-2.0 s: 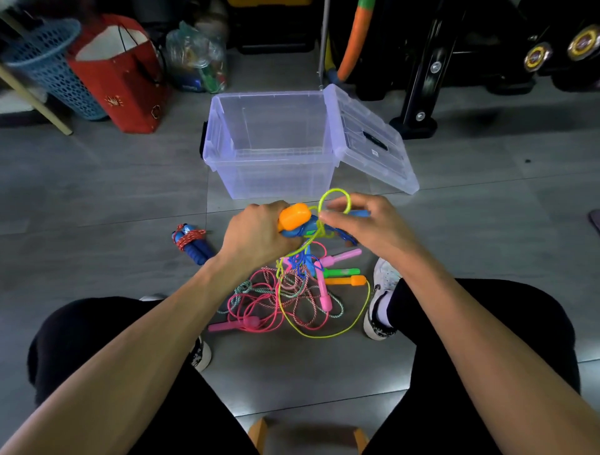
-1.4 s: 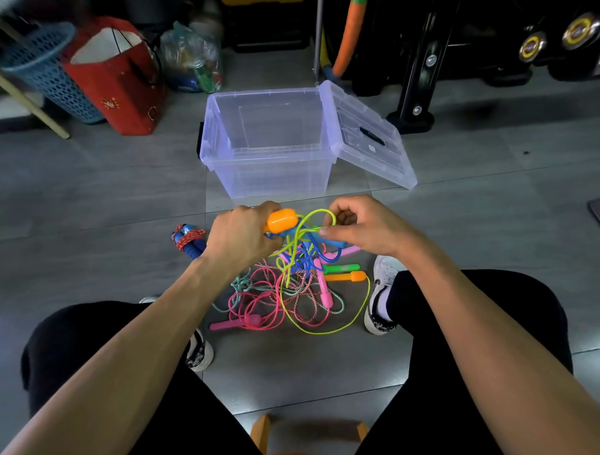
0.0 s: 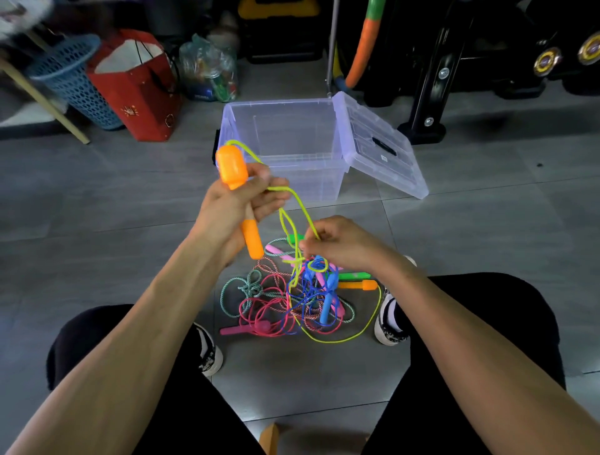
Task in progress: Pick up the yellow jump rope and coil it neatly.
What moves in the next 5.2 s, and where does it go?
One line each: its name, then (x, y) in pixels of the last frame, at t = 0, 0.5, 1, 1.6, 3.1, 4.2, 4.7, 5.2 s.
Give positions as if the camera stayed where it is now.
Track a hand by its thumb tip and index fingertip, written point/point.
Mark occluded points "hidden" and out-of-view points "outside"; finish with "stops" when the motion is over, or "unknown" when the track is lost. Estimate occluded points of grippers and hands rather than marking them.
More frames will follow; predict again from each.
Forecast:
yellow jump rope with orange handles: (272, 211) (262, 227) (286, 234) (264, 214) (279, 228) (266, 224) (273, 223) (304, 225)
left hand: (267, 174)/(268, 173) (267, 202)/(256, 208) (282, 225)/(270, 227) (252, 195)/(244, 204) (290, 217)/(281, 204) (249, 206)/(240, 208) (254, 184)/(244, 196) (295, 204)/(285, 189)
right hand: (302, 245)/(305, 252) (313, 215)/(324, 230) (305, 226)/(310, 233) (320, 217)/(327, 223) (324, 204)/(323, 218) (345, 213)/(354, 225) (330, 222)/(339, 231) (324, 204)/(329, 217)

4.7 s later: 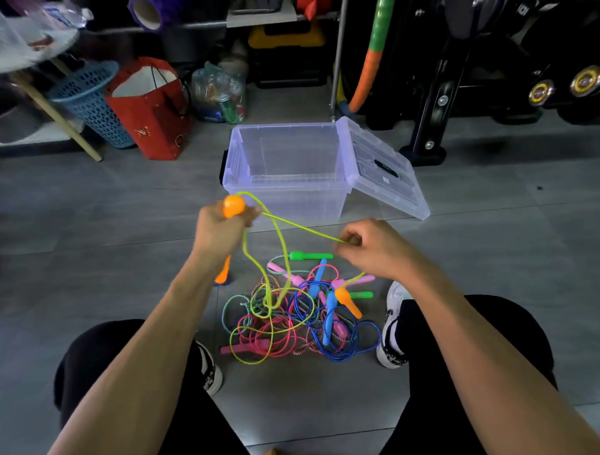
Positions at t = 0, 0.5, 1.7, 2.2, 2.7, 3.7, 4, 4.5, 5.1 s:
yellow jump rope with orange handles: (277, 244) (308, 246) (294, 260) (295, 268) (293, 266) (291, 262) (292, 263) (295, 248) (285, 251)
left hand: (260, 206)/(251, 217) (299, 225)/(290, 211) (294, 227)/(285, 236) (286, 248)/(292, 232) (318, 249)/(311, 238) (298, 280)/(279, 278) (314, 281)/(296, 277) (280, 253)/(274, 243) (292, 288)/(273, 275)
right hand: (333, 244)/(342, 253) (328, 226)/(332, 239) (325, 245)/(330, 250) (329, 229)/(331, 242) (328, 222)/(324, 231) (305, 239)/(310, 251) (291, 233)/(303, 246) (312, 214)/(311, 227) (331, 210)/(323, 222)

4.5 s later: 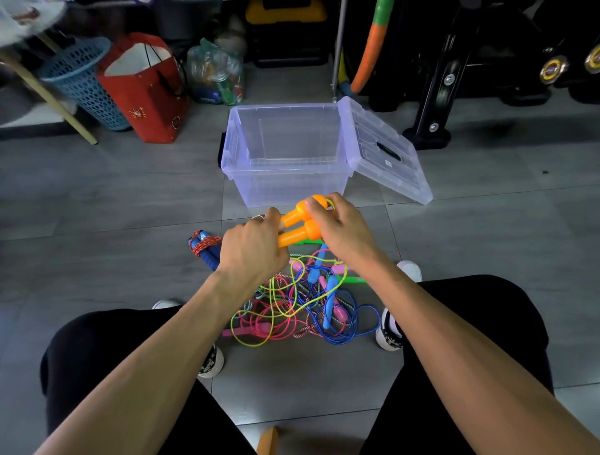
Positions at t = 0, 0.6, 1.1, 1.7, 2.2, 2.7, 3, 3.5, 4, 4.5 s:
yellow jump rope with orange handles: (294, 231) (284, 233) (265, 220) (302, 258) (282, 218) (284, 237) (295, 256) (257, 229) (256, 207) (244, 212)
left hand: (279, 236)/(272, 225) (291, 271)/(272, 258) (247, 243)/(246, 244) (261, 263)/(271, 243) (257, 230)/(253, 217) (249, 242)/(254, 227) (260, 247)/(273, 232) (262, 252)/(246, 253) (262, 232)/(252, 239) (250, 230)/(243, 235)
right hand: (312, 195)/(311, 209) (331, 191)/(323, 204) (291, 256)/(304, 262) (306, 228)/(308, 233) (302, 235)/(308, 254) (305, 237)/(314, 243) (305, 237)/(312, 240) (341, 233)/(349, 246) (345, 247)/(344, 253) (324, 262)/(322, 268)

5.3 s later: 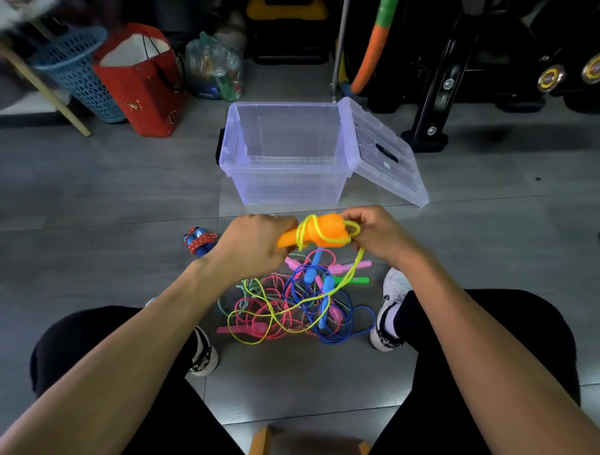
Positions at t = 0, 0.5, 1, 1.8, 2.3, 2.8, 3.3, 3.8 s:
yellow jump rope with orange handles: (309, 233) (288, 244) (304, 264) (289, 218) (287, 237) (294, 228) (271, 236) (291, 227)
left hand: (291, 241)/(289, 236) (267, 258)/(265, 249) (294, 280)/(281, 272) (276, 231)/(274, 244) (271, 242)/(267, 242) (271, 240)/(279, 234) (255, 240)/(249, 236) (272, 241)/(280, 236)
right hand: (336, 229)/(334, 235) (303, 261)/(321, 268) (303, 237)/(306, 237) (293, 249)/(309, 267) (309, 248)/(323, 257) (307, 231)/(312, 240) (309, 244)/(316, 246) (312, 231)/(310, 237)

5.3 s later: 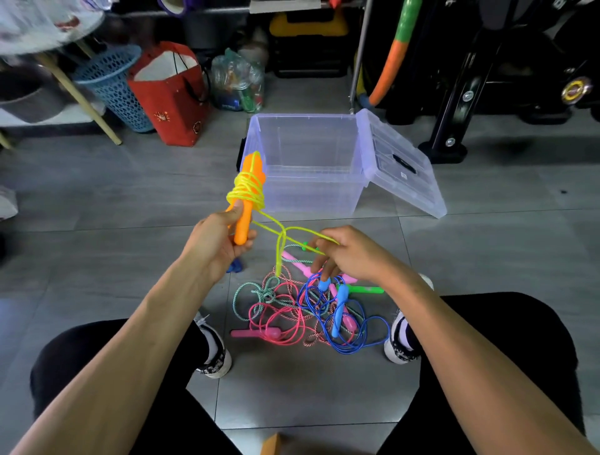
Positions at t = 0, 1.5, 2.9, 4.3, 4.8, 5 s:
yellow jump rope with orange handles: (248, 195) (292, 209) (314, 234) (314, 232) (317, 236) (319, 236)
left hand: (244, 204)/(253, 212) (282, 220)/(291, 228) (294, 251)/(300, 246) (293, 244)/(314, 218) (312, 261)/(317, 226) (321, 260)/(323, 219)
right hand: (319, 242)/(310, 254) (295, 259)/(302, 220) (331, 238)/(328, 239) (324, 213)/(321, 212) (338, 206)/(325, 195) (341, 205)/(329, 190)

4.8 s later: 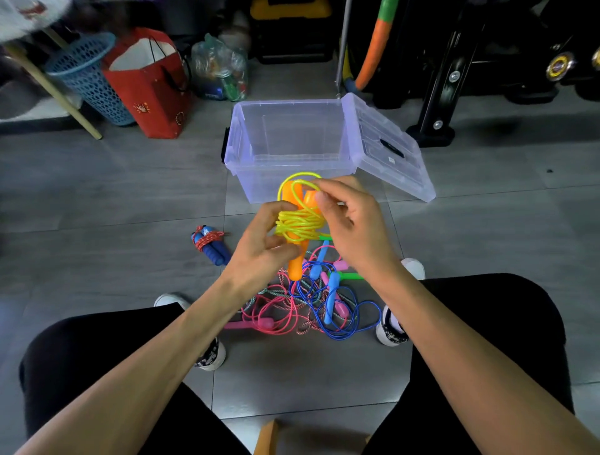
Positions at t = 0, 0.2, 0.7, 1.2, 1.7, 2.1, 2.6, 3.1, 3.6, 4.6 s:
yellow jump rope with orange handles: (300, 223) (302, 223) (294, 233) (288, 230) (301, 225) (304, 235) (301, 249) (300, 243) (299, 245) (289, 205)
left hand: (297, 249)/(300, 213) (305, 247)/(305, 206) (294, 238)/(297, 226) (284, 239)/(289, 225) (304, 240)/(299, 216) (296, 237)/(305, 229) (293, 246)/(286, 240) (278, 244)/(282, 227) (280, 243)/(280, 231) (288, 203)/(293, 199)
right hand: (320, 192)/(306, 180) (323, 191)/(310, 175) (299, 217)/(302, 221) (298, 224)/(296, 208) (328, 189)/(330, 207) (318, 198)/(316, 209) (304, 218)/(299, 214) (313, 227)/(298, 213) (309, 220)/(295, 212) (303, 208)/(296, 211)

